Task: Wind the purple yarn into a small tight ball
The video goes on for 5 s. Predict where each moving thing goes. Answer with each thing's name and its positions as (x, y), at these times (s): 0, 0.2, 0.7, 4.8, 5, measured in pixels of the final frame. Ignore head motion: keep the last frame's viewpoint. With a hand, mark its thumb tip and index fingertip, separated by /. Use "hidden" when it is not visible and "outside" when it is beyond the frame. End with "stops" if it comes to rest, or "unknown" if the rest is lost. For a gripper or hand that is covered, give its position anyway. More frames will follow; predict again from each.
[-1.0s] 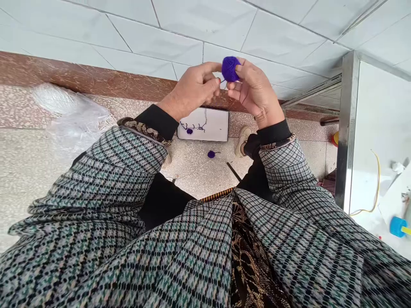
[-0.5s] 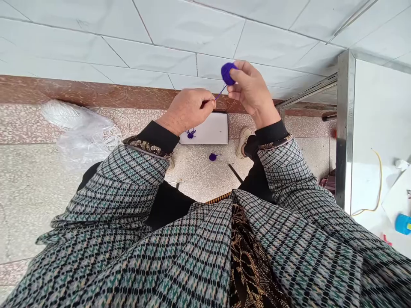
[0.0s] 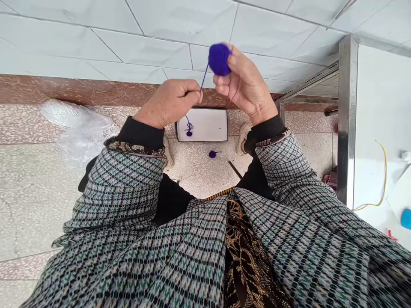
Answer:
large purple yarn ball: (220, 59) (209, 84) (217, 65) (303, 28) (218, 77)
left hand: (198, 96)/(197, 105) (204, 107)/(203, 115) (209, 114)/(205, 121) (174, 106)/(173, 101) (198, 94)/(205, 71)
right hand: (206, 59)/(211, 53) (203, 88)/(207, 78) (211, 66)/(220, 61) (191, 78)/(195, 76) (197, 73)/(200, 73)

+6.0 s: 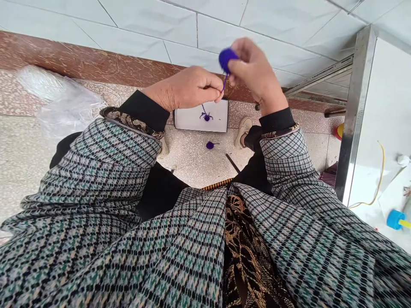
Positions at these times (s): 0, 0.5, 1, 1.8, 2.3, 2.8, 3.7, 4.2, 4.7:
large purple yarn ball: (228, 60) (228, 49) (252, 21) (309, 41) (375, 0) (295, 16) (235, 45) (379, 37) (349, 6)
left hand: (216, 95)/(212, 102) (222, 99)/(210, 103) (216, 89)/(206, 97) (226, 64)/(219, 82) (202, 87)/(194, 95) unknown
right hand: (223, 64)/(231, 53) (223, 57)/(232, 44) (244, 30)/(245, 21) (301, 42)/(297, 18) outside (296, 11)/(303, 2) (238, 39)/(234, 44) (373, 60)/(385, 43) (345, 6)/(352, 11)

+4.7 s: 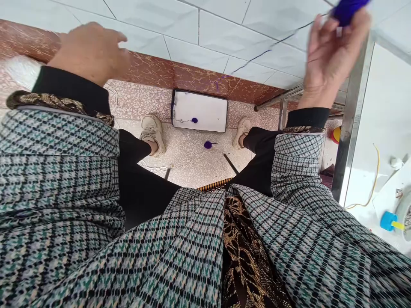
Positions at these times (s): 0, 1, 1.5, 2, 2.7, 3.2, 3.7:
large purple yarn ball: (349, 9) (318, 8) (376, 16) (226, 55) (218, 82) (215, 68) (225, 38)
left hand: (176, 50)/(187, 41) (175, 85)/(175, 92) (139, 87)/(135, 91) (203, 57)/(222, 44) (207, 78)/(209, 91) (204, 87)/(202, 95) (206, 90)/(206, 98)
right hand: (345, 9)/(352, 13) (330, 12)/(342, 7) (276, 111)/(294, 94) (224, 51)/(225, 45) (211, 82)/(214, 74) (206, 68)/(216, 62) (218, 35)/(233, 31)

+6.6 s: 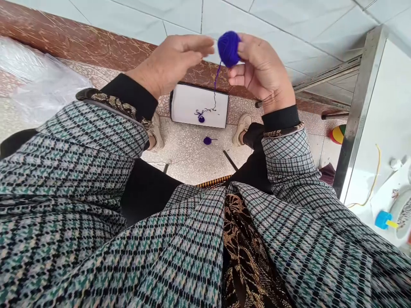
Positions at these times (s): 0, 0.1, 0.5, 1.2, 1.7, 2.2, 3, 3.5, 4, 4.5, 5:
large purple yarn ball: (229, 49) (223, 49) (256, 15) (248, 14) (258, 22) (243, 72) (349, 46) (410, 32) (262, 31) (270, 19) outside
small purple yarn ball: (201, 119) (201, 119) (201, 119) (201, 119) (201, 119) (201, 119) hidden hidden (180, 117) stops
right hand: (215, 37)/(219, 34) (217, 41)/(222, 34) outside/(259, 18) (243, 6)/(249, 16) (250, 27)/(257, 6) (239, 80)/(231, 55) outside outside/(403, 29) (228, 56)/(236, 73) (269, 19)/(270, 22) outside/(355, 3)

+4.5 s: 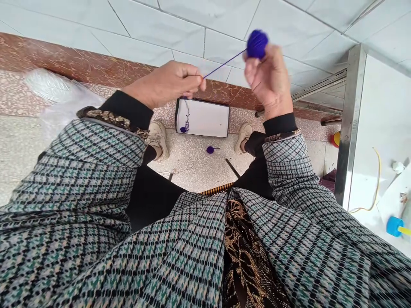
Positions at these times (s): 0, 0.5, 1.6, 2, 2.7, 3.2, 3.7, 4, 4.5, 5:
large purple yarn ball: (257, 44) (319, 24) (298, 28) (228, 65) (229, 70) (237, 68) (229, 90) (224, 87) (326, 23) (406, 39)
right hand: (256, 45)/(258, 46) (323, 24)/(329, 27) (302, 32)/(306, 34) (229, 65)/(229, 59) (223, 75)/(233, 64) (230, 73)/(230, 57) (227, 94)/(227, 77) (221, 96)/(224, 81) (329, 35)/(322, 27) (382, 52)/(349, 53)

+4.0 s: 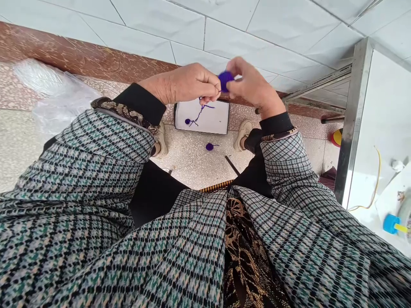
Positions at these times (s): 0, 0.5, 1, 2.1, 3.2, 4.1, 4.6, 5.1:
large purple yarn ball: (225, 82) (335, 15) outside (311, 18) (275, 30) (229, 53) (199, 90) (208, 86)
left hand: (224, 101)/(210, 103) (220, 84)/(202, 88) (176, 88)/(179, 92) (173, 95)/(172, 94) (185, 86)/(177, 85) (208, 101)/(210, 108) (189, 74)/(190, 83) (198, 90)/(195, 100)
right hand: (222, 91)/(226, 76) (338, 28)/(330, 19) (390, 47)/(355, 48) (317, 26)/(326, 26) (274, 29)/(272, 29) (220, 56)/(229, 45) (201, 99)/(194, 84) (205, 93)/(208, 79)

